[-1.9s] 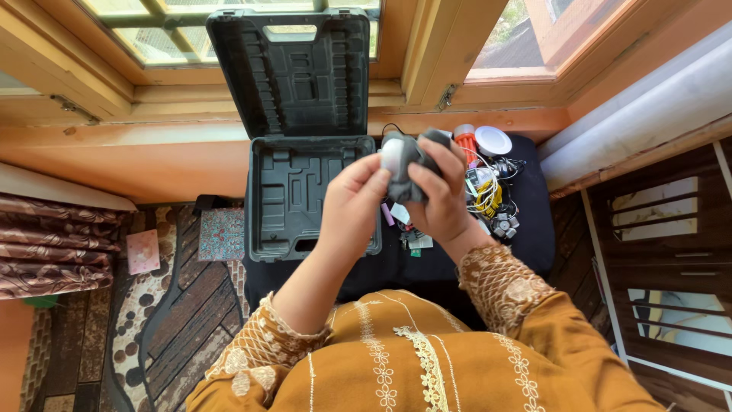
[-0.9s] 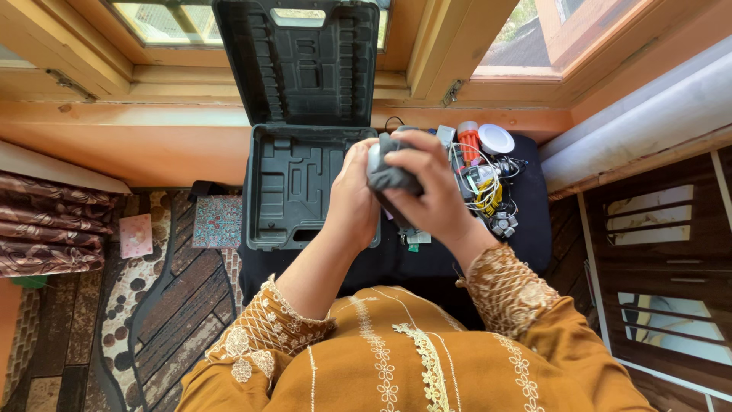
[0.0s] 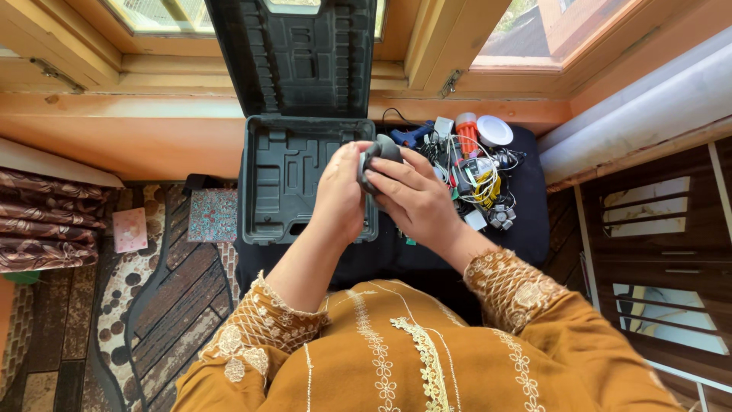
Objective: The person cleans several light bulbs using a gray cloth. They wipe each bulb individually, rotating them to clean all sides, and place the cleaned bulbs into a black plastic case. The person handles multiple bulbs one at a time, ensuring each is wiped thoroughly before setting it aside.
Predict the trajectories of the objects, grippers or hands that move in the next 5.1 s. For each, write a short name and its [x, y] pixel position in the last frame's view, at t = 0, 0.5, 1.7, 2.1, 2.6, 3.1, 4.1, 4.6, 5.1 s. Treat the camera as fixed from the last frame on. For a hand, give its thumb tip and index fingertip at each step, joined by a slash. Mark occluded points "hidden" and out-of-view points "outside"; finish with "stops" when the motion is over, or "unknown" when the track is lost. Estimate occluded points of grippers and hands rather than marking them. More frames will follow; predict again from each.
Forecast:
gray cloth: [379, 164] [383, 229] [404, 192] [416, 175] [407, 194] [395, 206] [395, 201] [391, 157] [402, 168]
white bulb dome cover: [376, 156] [379, 149] [379, 159] [381, 160] [377, 153] [378, 142] [370, 150] [327, 150] [358, 164]
left hand: [350, 146]/[371, 146] [392, 156]/[384, 114] [378, 159]/[381, 141] [383, 173]/[381, 144] [368, 143]/[370, 107] [366, 150]/[371, 118] [373, 150]/[378, 128] [343, 135]/[339, 133] [376, 155]/[365, 148]
right hand: [377, 195]/[371, 175] [388, 161]/[381, 147] [404, 181]/[393, 171] [407, 182]/[402, 175] [405, 183]/[400, 163] [392, 170]/[396, 141] [389, 187]/[392, 157] [398, 193]/[433, 151] [405, 155]/[424, 153]

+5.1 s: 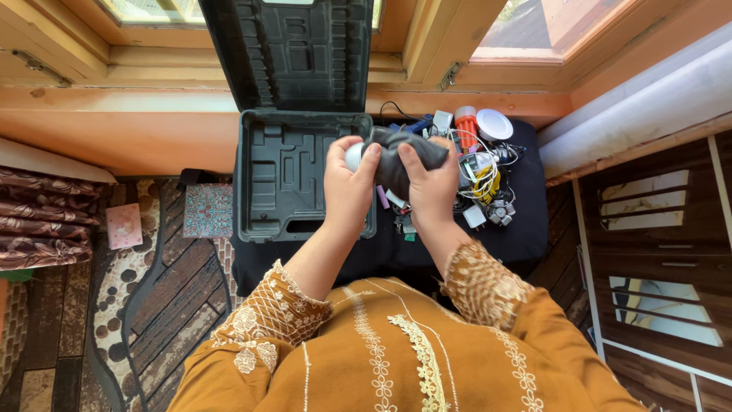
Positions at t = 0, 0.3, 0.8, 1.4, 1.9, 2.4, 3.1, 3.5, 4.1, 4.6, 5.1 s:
gray cloth: [400, 160] [409, 136] [385, 172] [404, 179] [417, 147] [413, 175] [425, 195] [442, 167] [419, 191] [357, 207] [340, 207]
white bulb dome cover: [356, 157] [352, 156] [352, 150] [378, 150] [398, 158] [396, 171] [417, 171] [375, 158] [340, 171] [316, 203] [321, 212]
left hand: [374, 148]/[362, 140] [358, 148]/[353, 133] [351, 149]/[372, 137] [374, 143]/[379, 124] [395, 161]/[404, 138] [395, 154]/[409, 162] [424, 189]/[410, 152] [352, 140]/[385, 153] [335, 172]/[342, 176] [314, 206]/[321, 206] [314, 208]/[323, 213]
right hand: [403, 148]/[423, 145] [407, 136]/[440, 129] [410, 130]/[403, 124] [438, 139]/[410, 147] [442, 118]/[435, 126] [435, 142]/[435, 149] [424, 131]/[422, 149] [483, 117]/[464, 130] [452, 159]/[420, 164] [343, 188]/[355, 180] [332, 218]/[337, 182]

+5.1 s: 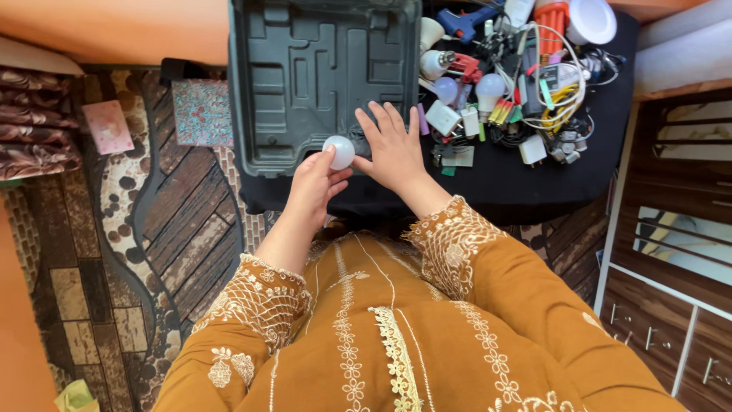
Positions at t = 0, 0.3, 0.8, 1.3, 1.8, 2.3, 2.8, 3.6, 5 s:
white bulb dome cover: [339, 152] [383, 147] [413, 146] [386, 168] [386, 151] [560, 181] [545, 258] [488, 244] [476, 247]
white bulb body with metal cap: [430, 32] [430, 32] [430, 32] [400, 22] [475, 49] [672, 285] [654, 353] outside [616, 389]
left hand: [330, 148]/[341, 152] [372, 140]/[383, 145] [409, 147]/[414, 143] [382, 164]/[384, 163] [377, 147]/[381, 142] [554, 233]/[558, 190] [563, 300]/[555, 276] [495, 255]/[517, 217] [524, 307]/[517, 215]
right hand: [352, 159]/[361, 112] [402, 164]/[417, 126] [464, 158]/[471, 144] [404, 19]/[403, 5] [473, 64]/[473, 60] [597, 198]/[567, 182] [574, 246]/[541, 205] [510, 282]/[538, 247] [524, 247]/[508, 216]

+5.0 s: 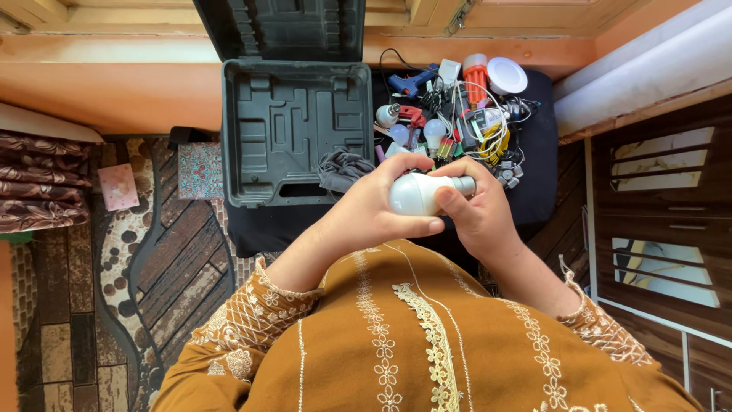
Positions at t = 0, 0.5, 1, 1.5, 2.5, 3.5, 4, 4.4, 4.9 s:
white bulb dome cover: [406, 195] [397, 189] [394, 183] [393, 167] [357, 168] [355, 170] [346, 160] [355, 167] [373, 155]
white bulb body with metal cap: [441, 192] [426, 191] [421, 185] [430, 173] [390, 165] [336, 144] [321, 150] [322, 163] [337, 156]
left hand: [439, 225]/[430, 163] [399, 149]/[426, 153] [388, 148]/[414, 153] [398, 195]/[401, 139] [361, 170]/[357, 144] [320, 156]/[373, 153] [314, 157]/[359, 146] [332, 174]/[346, 156] [251, 142]/[306, 119]
right hand: [443, 191]/[435, 178] [415, 209]/[416, 169] [416, 188]/[399, 168] [423, 188]/[417, 152] [405, 175]/[404, 152] [358, 193]/[368, 185] [349, 192]/[355, 170] [350, 191]/[357, 153] [365, 179]/[378, 139]

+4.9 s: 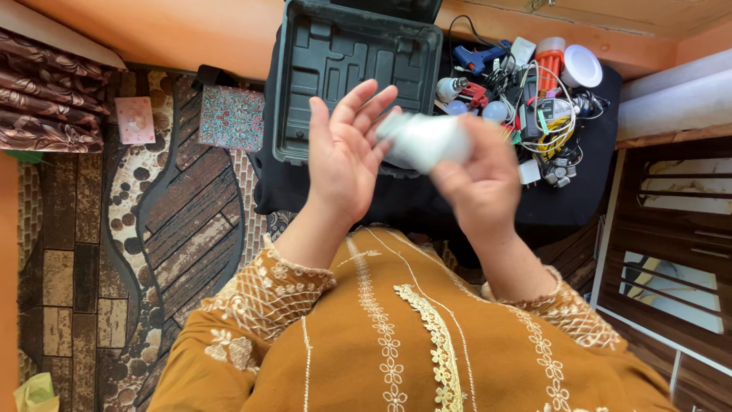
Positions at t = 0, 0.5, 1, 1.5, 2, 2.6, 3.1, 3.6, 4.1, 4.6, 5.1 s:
gray cloth: [411, 160] [411, 160] [393, 137] [523, 113] [608, 186] [591, 207] [624, 147] [672, 155] [540, 217] [509, 201] [509, 179]
white bulb dome cover: [451, 142] [407, 137] [355, 149] [419, 113] [456, 140] [450, 149] [444, 134] [439, 113] [419, 106] [430, 120] [426, 121]
white bulb body with metal cap: [409, 135] [390, 160] [351, 177] [408, 146] [441, 178] [437, 188] [435, 174] [433, 151] [412, 144] [426, 152] [421, 178]
left hand: [312, 101]/[374, 84] [391, 151]/[399, 131] [354, 169]/[352, 138] [406, 126]/[417, 98] [459, 164]/[470, 118] [454, 161]/[477, 131] [423, 117]/[455, 122] [408, 95]/[457, 103] [397, 95]/[409, 90] [428, 125]/[429, 91] [410, 93]/[440, 101]
right hand: [437, 168]/[460, 124] [422, 147]/[419, 109] [396, 149]/[404, 127] [474, 145]/[481, 112] [493, 189]/[512, 160] [482, 202]/[502, 176] [525, 165]/[538, 130] [529, 152]/[547, 110] [483, 212]/[479, 176] [471, 213]/[460, 181] [460, 192]/[452, 159]

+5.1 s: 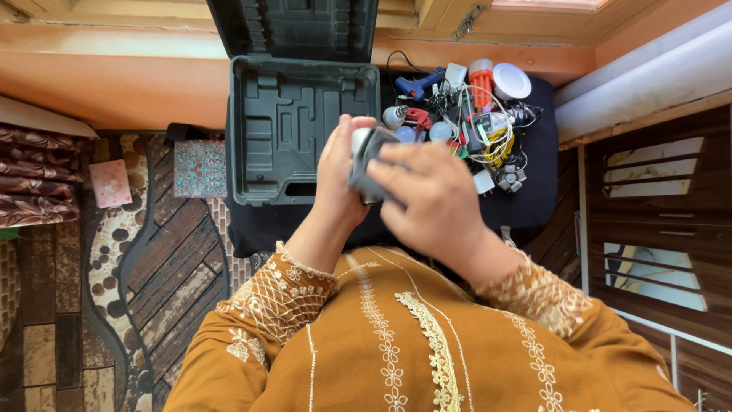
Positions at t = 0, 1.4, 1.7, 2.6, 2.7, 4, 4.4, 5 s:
gray cloth: [373, 167] [381, 175] [362, 170] [311, 178] [313, 182] [361, 189] [426, 192] [481, 211]
white bulb dome cover: [361, 142] [307, 159] [259, 193] [262, 181] [265, 179] hidden [246, 171] [246, 171]
white bulb body with metal cap: [366, 192] [326, 174] [281, 194] [276, 190] [276, 190] hidden [244, 188] [244, 188]
left hand: [342, 120]/[370, 124] [289, 143]/[301, 139] [256, 190]/[246, 179] [267, 192]/[254, 165] [259, 193]/[255, 160] [286, 176]/[271, 136] [354, 166]/[350, 131] [397, 129]/[405, 119]
right hand: [390, 196]/[375, 169] [384, 178]/[373, 155] [366, 169]/[358, 145] [312, 183]/[310, 161] [314, 187]/[313, 165] [361, 193]/[364, 171] [426, 196]/[432, 174] [480, 212]/[489, 197]

